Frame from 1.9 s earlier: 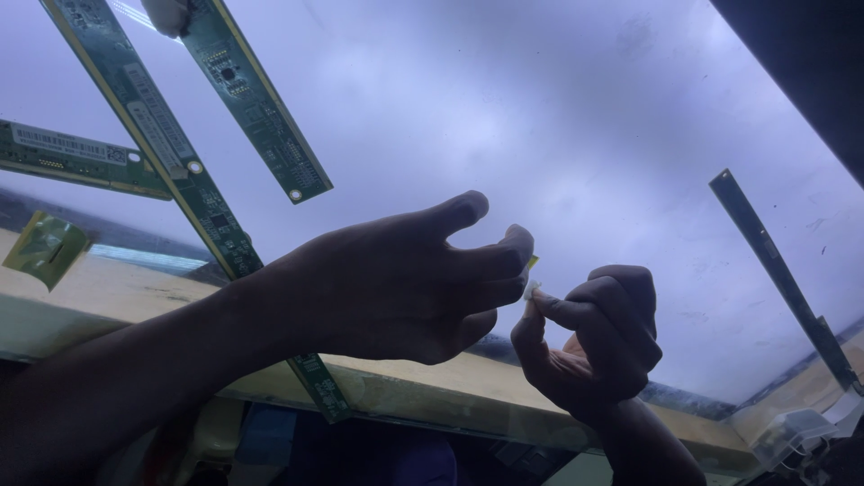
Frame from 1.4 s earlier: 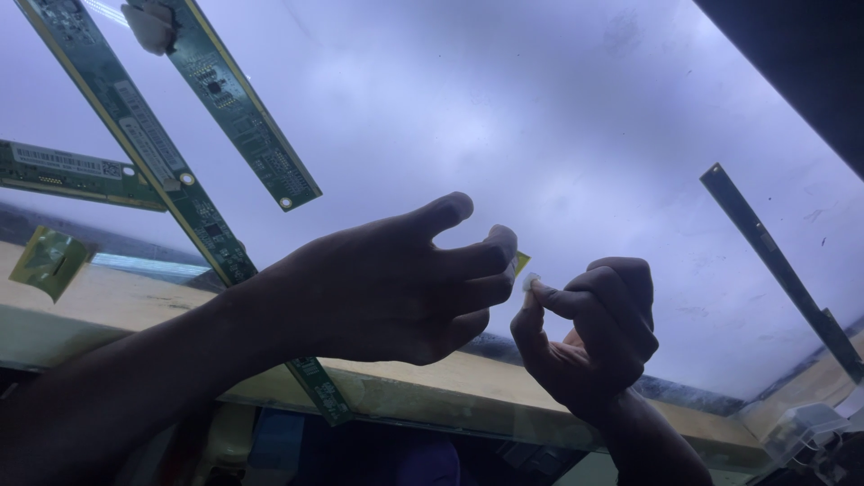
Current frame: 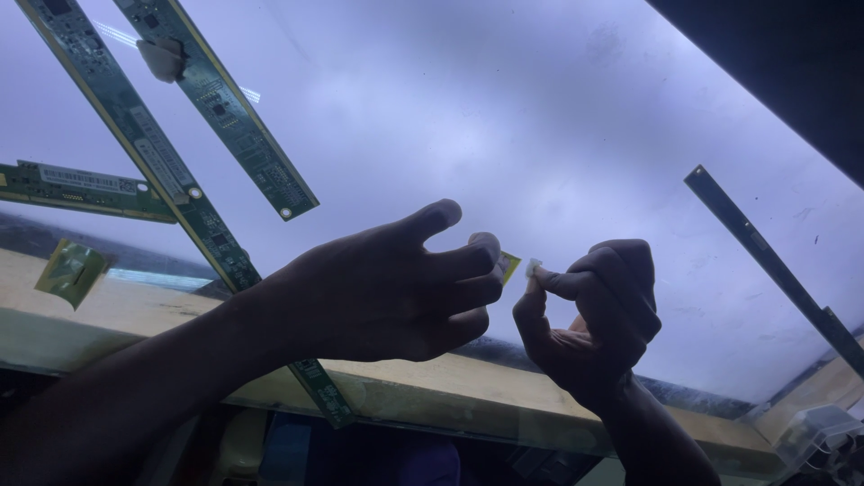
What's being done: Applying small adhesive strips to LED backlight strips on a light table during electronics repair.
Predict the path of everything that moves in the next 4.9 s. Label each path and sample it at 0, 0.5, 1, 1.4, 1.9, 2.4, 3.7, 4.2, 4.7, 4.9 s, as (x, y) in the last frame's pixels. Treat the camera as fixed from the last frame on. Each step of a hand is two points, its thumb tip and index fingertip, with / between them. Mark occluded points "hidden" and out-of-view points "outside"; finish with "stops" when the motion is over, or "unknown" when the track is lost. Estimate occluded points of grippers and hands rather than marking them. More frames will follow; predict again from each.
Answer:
small yellow flex film: (506, 266) (504, 266) (480, 316) (458, 328) (464, 308) (461, 359) (451, 270) stops
small white cotton wad: (533, 269) (522, 272) (556, 297) (576, 315) (584, 318) (581, 314) hidden hidden (484, 309) (484, 309)
left hand: (462, 299)/(444, 302) (461, 296)/(443, 299) (459, 327)/(467, 342) (425, 326)/(419, 319) (442, 324)/(428, 317) (432, 307)/(487, 325) (408, 316)/(420, 295) (421, 325)/(397, 301) (418, 324)/(393, 300) (424, 321)/(387, 305)
right hand: (541, 265)/(545, 296) (532, 273)/(530, 293) (562, 293)/(574, 323) (577, 317)/(586, 324) (587, 319)/(595, 327) (582, 316)/(590, 324) (474, 307)/(483, 323) (475, 309)/(485, 326) (488, 302)/(493, 328) (477, 309)/(486, 324)

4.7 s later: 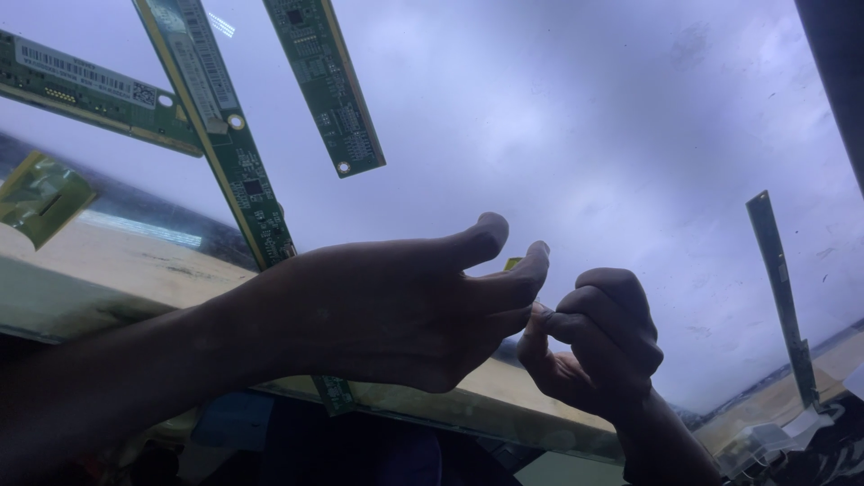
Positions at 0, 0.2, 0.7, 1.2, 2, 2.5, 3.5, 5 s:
small yellow flex film: (514, 265) (517, 265) (516, 265) (517, 259) hidden hidden (550, 269) (551, 270)
small white cotton wad: (537, 309) (538, 309) (538, 308) (536, 299) (536, 297) (534, 296) (548, 304) (538, 287)
left hand: (473, 318)/(448, 286) (481, 315)/(441, 291) (486, 317)/(446, 288) (490, 302)/(457, 285) (492, 304)/(465, 284) (498, 311)/(479, 285) (497, 303)/(499, 277) (500, 309)/(480, 283)
right hand: (544, 302)/(545, 330) (529, 308)/(534, 325) (544, 303)/(538, 316) (543, 298)/(540, 314) (540, 298)/(540, 309) (540, 298)/(536, 303) (557, 301)/(553, 319) (545, 288)/(543, 298)

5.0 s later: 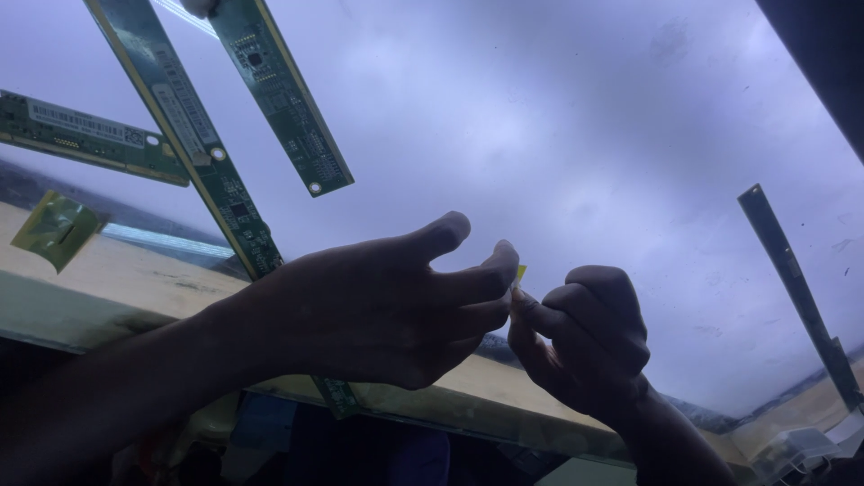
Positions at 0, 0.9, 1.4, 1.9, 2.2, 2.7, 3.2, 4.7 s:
small white cotton wad: (516, 290) (515, 286) (527, 298) (526, 304) (514, 315) (517, 314) (514, 284) (522, 278)
left hand: (470, 314)/(454, 290) (464, 319)/(468, 289) (467, 323)/(488, 283) (467, 322)/(484, 282) (464, 321)/(489, 282) (468, 320)/(495, 278) (466, 319)/(489, 278) (466, 324)/(481, 287)
right hand: (523, 291)/(520, 301) (521, 292)/(523, 307) (536, 298)/(534, 313) (535, 300)/(536, 323) (523, 314)/(519, 328) (525, 310)/(528, 330) (525, 288)/(519, 299) (532, 279)/(534, 301)

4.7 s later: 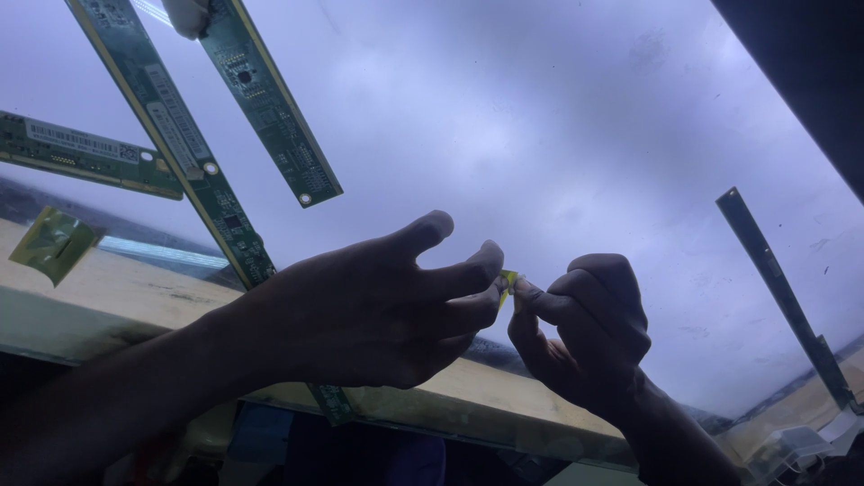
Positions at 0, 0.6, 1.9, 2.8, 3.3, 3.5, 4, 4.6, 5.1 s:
small white cotton wad: (516, 282) (518, 281) (530, 287) (520, 284) (534, 290) (527, 301) (514, 297) (513, 296) (525, 295)
left hand: (461, 327)/(476, 291) (456, 333)/(455, 301) (454, 345)/(466, 311) (459, 335)/(460, 313) (457, 342)/(473, 309) (463, 340)/(483, 301) (464, 339)/(469, 310) (454, 343)/(468, 316) (454, 339)/(457, 315)
right hand: (526, 283)/(527, 305) (523, 280)/(526, 297) (543, 285)/(540, 303) (530, 285)/(530, 304) (549, 289)/(546, 315) (539, 299)/(538, 321) (522, 296)/(514, 309) (523, 297)/(519, 313) (536, 291)/(539, 316)

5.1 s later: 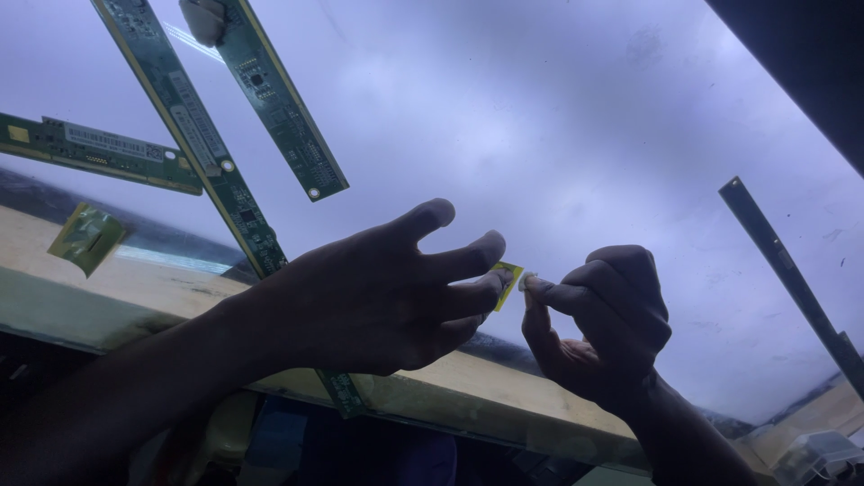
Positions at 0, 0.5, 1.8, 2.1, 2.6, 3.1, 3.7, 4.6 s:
small yellow flex film: (505, 282) (502, 277) (502, 276) (503, 274) (500, 280) (502, 281) (504, 287) (521, 333)
small white cotton wad: (527, 281) (504, 295) (496, 309) (504, 290) (523, 278) (533, 285) (531, 294) (630, 404)
left hand: (458, 325)/(461, 302) (458, 327)/(450, 300) (456, 319)/(450, 294) (455, 322)/(448, 298) (452, 328)/(455, 303) (464, 321)/(465, 300) (476, 310)/(482, 295) (520, 339)/(493, 327)
right hand: (538, 277)/(541, 301) (511, 293)/(507, 304) (509, 312)/(499, 316) (510, 289)/(512, 303) (537, 276)/(532, 299) (545, 280)/(552, 320) (541, 291)/(545, 323) (625, 397)/(640, 411)

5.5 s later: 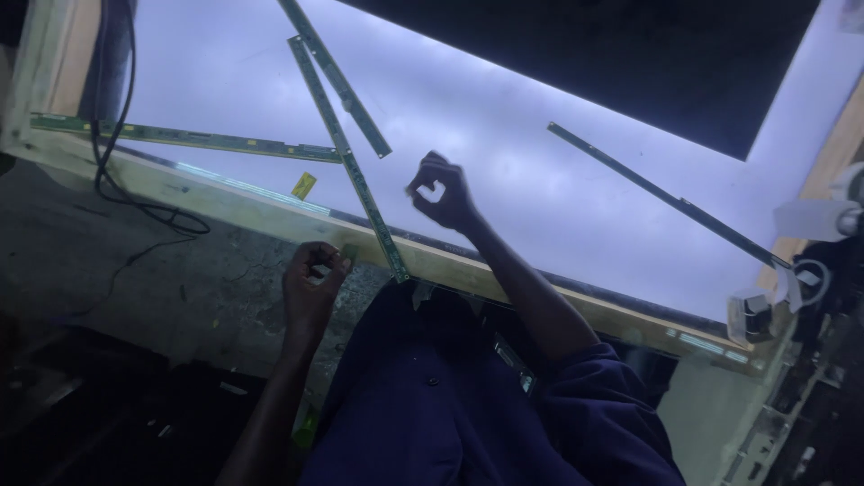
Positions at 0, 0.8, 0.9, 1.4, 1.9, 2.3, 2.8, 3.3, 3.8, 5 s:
small yellow flex film: (347, 254) (451, 218) (457, 215) (481, 211) (469, 218) (468, 203) (456, 192) (456, 186) (454, 182) (448, 189)
small white cotton wad: (409, 190) hidden hidden hidden hidden (695, 267) (501, 223) (460, 196) (462, 193) (465, 180)
left hand: (347, 261)/(335, 257) (448, 223)/(440, 210) (454, 219)/(443, 204) (477, 213)/(460, 197) (468, 216)/(461, 212) (446, 200)/(443, 189) (444, 216)/(451, 202) (430, 207)/(444, 192) (421, 208)/(446, 194) (427, 202)/(434, 198)
right hand: (407, 195)/(412, 194) outside outside outside (827, 239)/(811, 241) (701, 267)/(700, 275) (501, 224)/(504, 224) (462, 194)/(465, 201) (465, 190)/(466, 197) (468, 179)/(471, 190)

